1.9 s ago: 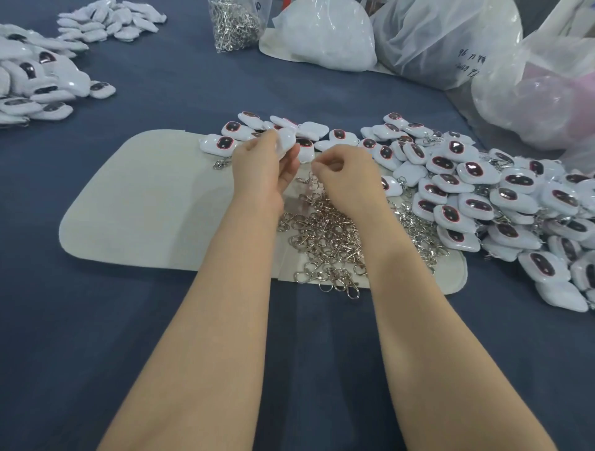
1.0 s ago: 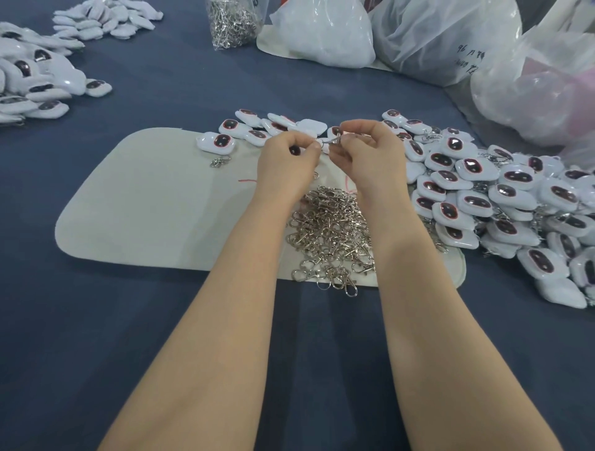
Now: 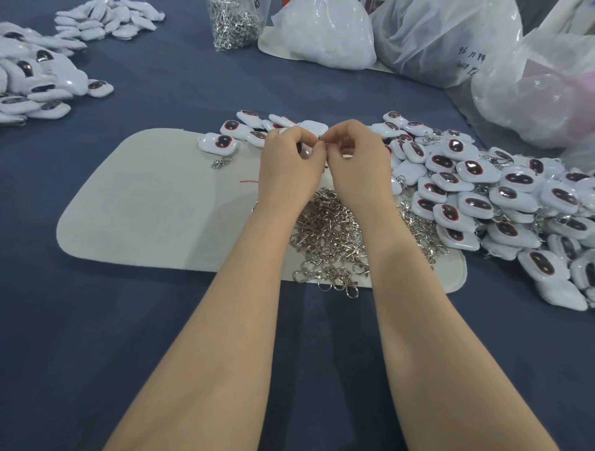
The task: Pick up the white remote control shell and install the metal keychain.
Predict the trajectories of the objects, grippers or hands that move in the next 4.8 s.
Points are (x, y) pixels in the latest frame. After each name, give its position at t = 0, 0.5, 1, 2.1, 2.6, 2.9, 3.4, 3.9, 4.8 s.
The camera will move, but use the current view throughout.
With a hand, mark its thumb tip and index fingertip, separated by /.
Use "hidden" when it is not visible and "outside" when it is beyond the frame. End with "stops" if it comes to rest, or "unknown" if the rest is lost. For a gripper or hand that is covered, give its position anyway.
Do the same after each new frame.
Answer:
metal keychain clasp: (324, 144) (323, 147) (320, 147) (321, 147) (318, 150) (321, 165) (327, 159) (322, 162) (332, 157)
left hand: (319, 142)/(323, 145) (316, 141)/(323, 147) (310, 142)/(317, 148) (310, 143)/(317, 145) (307, 143)/(314, 145) (314, 146)/(320, 146) (310, 146)/(306, 122) (304, 145)/(301, 121) (310, 145)/(317, 150)
right hand: (334, 147)/(322, 140) (332, 145)/(321, 137) (328, 147)/(320, 139) (324, 147)/(325, 139) (321, 152)/(324, 148) (328, 155)/(329, 149) (337, 157)/(336, 151) (329, 158)/(326, 150) (339, 137)/(334, 132)

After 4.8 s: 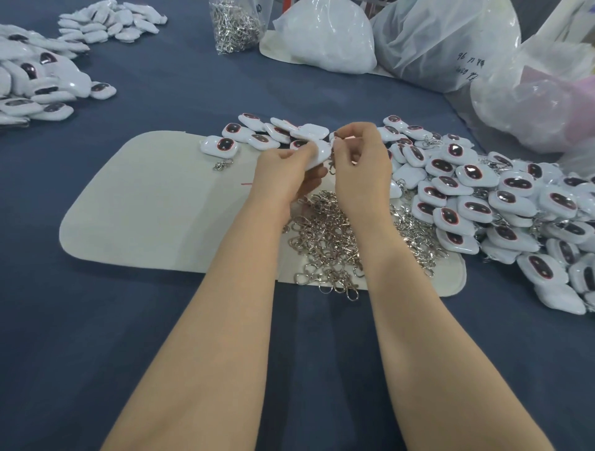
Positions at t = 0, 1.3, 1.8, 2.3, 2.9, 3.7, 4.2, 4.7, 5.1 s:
white remote shell with dark red-rimmed button panel: (314, 152) (308, 146) (309, 143) (307, 142) (311, 146) (306, 137) (305, 139) (306, 138) (305, 134)
metal keychain clasp: (333, 160) (329, 150) (331, 142) (325, 142) (329, 146) (319, 158) (324, 137) (324, 144) (318, 168)
left hand: (312, 148)/(318, 153) (294, 134)/(305, 133) (294, 140)/(303, 139) (297, 143)/(303, 148) (298, 143)/(307, 144) (301, 122)/(307, 109) (288, 137)/(296, 139) (287, 124)/(293, 117) (295, 119)/(294, 100)
right hand: (341, 141)/(336, 135) (337, 147)/(331, 147) (330, 146)/(329, 136) (329, 136)/(324, 129) (337, 135)/(331, 129) (327, 155)/(318, 156) (330, 138)/(327, 130) (335, 145)/(325, 142) (314, 148)/(313, 155)

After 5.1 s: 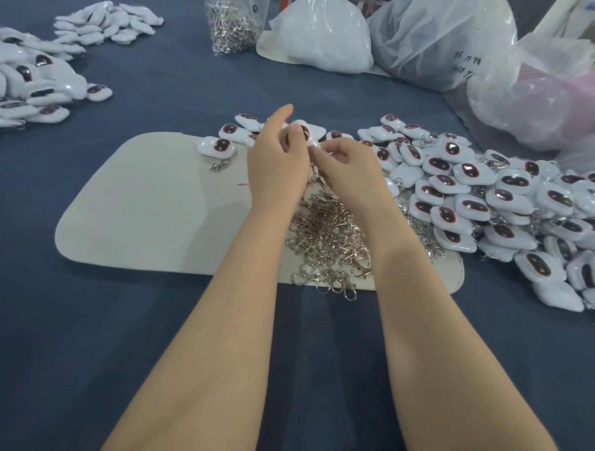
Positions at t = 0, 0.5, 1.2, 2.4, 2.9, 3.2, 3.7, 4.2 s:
white remote shell with dark red-rimmed button panel: (300, 134) (542, 243) stops
white remote shell with dark red-rimmed button panel: (216, 148) (217, 145) (247, 148) (290, 129) (314, 156) (303, 149) (331, 158) (298, 144)
metal keychain clasp: (308, 181) (308, 181) (303, 184) (311, 186) (319, 179) (324, 176) (362, 136) (350, 137)
left hand: (291, 119)/(290, 100) (249, 164)/(233, 144) (280, 170)/(275, 161) (273, 124)/(278, 125) (298, 150)/(300, 156) (286, 139)/(287, 144) (317, 151)/(325, 161) (310, 144)/(303, 136)
right hand: (310, 148)/(310, 155) (350, 151)/(348, 127) (314, 181)/(300, 176) (316, 182)/(315, 175) (321, 184)/(322, 172) (332, 173)/(331, 169) (364, 145)/(365, 133) (346, 149)/(352, 137)

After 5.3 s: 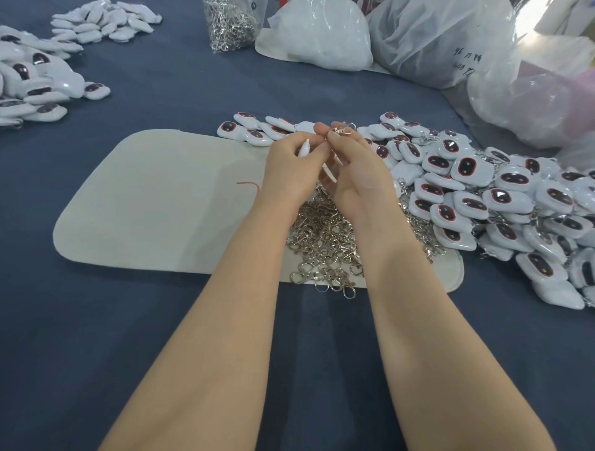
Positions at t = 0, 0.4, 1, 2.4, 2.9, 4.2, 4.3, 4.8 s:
metal keychain clasp: (341, 130) (327, 132) (328, 138) (319, 142) stops
left hand: (330, 141)/(335, 143) (318, 139)/(321, 144) (305, 137)/(309, 150) (308, 138)/(317, 137) (314, 139)/(319, 143) (308, 136)/(316, 141) stops
right hand: (324, 136)/(333, 127) (321, 137)/(326, 135) (333, 143)/(324, 129) (320, 145)/(323, 142) (328, 148)/(322, 141) (327, 140)/(321, 139) (322, 142)/(319, 139) (325, 145)/(321, 143)

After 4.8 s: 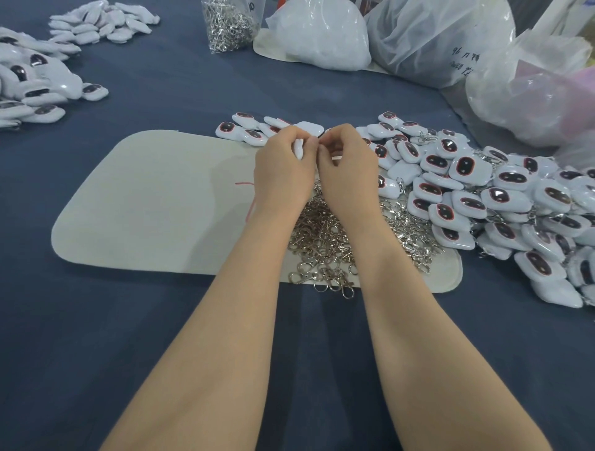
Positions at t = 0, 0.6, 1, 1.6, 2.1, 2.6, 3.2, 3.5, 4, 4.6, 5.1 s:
white remote shell with dark red-rimmed button panel: (298, 148) (293, 144) (299, 147) (292, 146) (293, 146) (293, 150) (295, 143) (312, 154) (315, 153) (309, 156) (305, 154)
metal keychain clasp: (318, 141) (318, 139) (321, 139) (314, 141) (313, 141) (314, 146) (320, 157) (331, 153) (335, 149) (328, 152) (320, 157)
left hand: (309, 135)/(313, 144) (308, 135)/(316, 139) (311, 141)/(317, 145) (303, 138)/(310, 143) (303, 139)/(310, 142) (300, 142)/(308, 145) (320, 143)/(321, 146) (305, 152)/(319, 155) (311, 144)/(319, 139) (305, 146)/(310, 140) (305, 142)/(310, 134)
right hand: (324, 145)/(319, 143) (325, 141)/(321, 141) (329, 139)/(325, 134) (318, 142)/(320, 138) (317, 145)/(318, 139) (317, 149)/(319, 146) (327, 146)/(330, 142) (338, 145)/(340, 140) (341, 144)/(341, 141) (334, 150)/(333, 145) (328, 158)/(323, 154)

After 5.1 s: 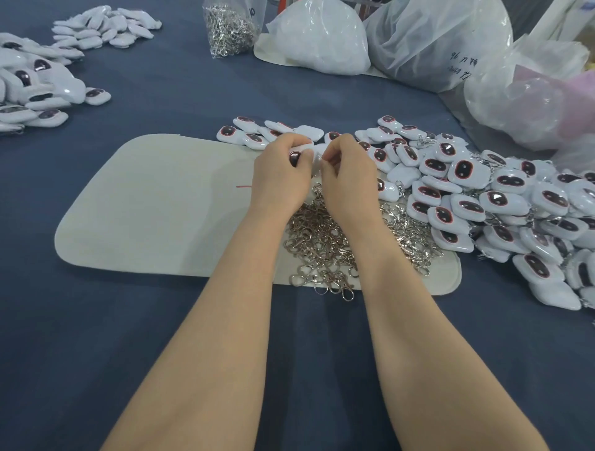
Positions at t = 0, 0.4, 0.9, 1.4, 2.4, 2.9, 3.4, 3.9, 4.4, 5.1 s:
white remote shell with dark red-rimmed button panel: (305, 157) (307, 146) (303, 155) (301, 141) (298, 136) (296, 143) (304, 151) (308, 136) (334, 118) (452, 169)
metal keychain clasp: (320, 161) (327, 140) (320, 143) (313, 168) (318, 150) (317, 146) (323, 144) (322, 155) hidden hidden
white remote shell with dark red-rimmed button panel: hidden hidden hidden hidden (315, 162) (315, 162) (315, 162) (315, 162) (315, 162) (307, 171)
left hand: (305, 146)/(310, 138) (307, 144)/(305, 141) (305, 145)/(309, 139) (311, 140)/(306, 132) (298, 127)/(303, 130) (290, 135)/(297, 144) (298, 145)/(302, 147) (312, 131)/(315, 120) (296, 121)/(291, 117) (283, 155)/(284, 143)
right hand: (327, 161)/(323, 157) (330, 142)/(326, 136) (324, 146)/(319, 139) (325, 154)/(319, 160) (326, 148)/(321, 152) (319, 150)/(318, 145) (331, 142)/(324, 139) (331, 152)/(322, 153) (336, 133)/(336, 143) (322, 158)/(316, 162)

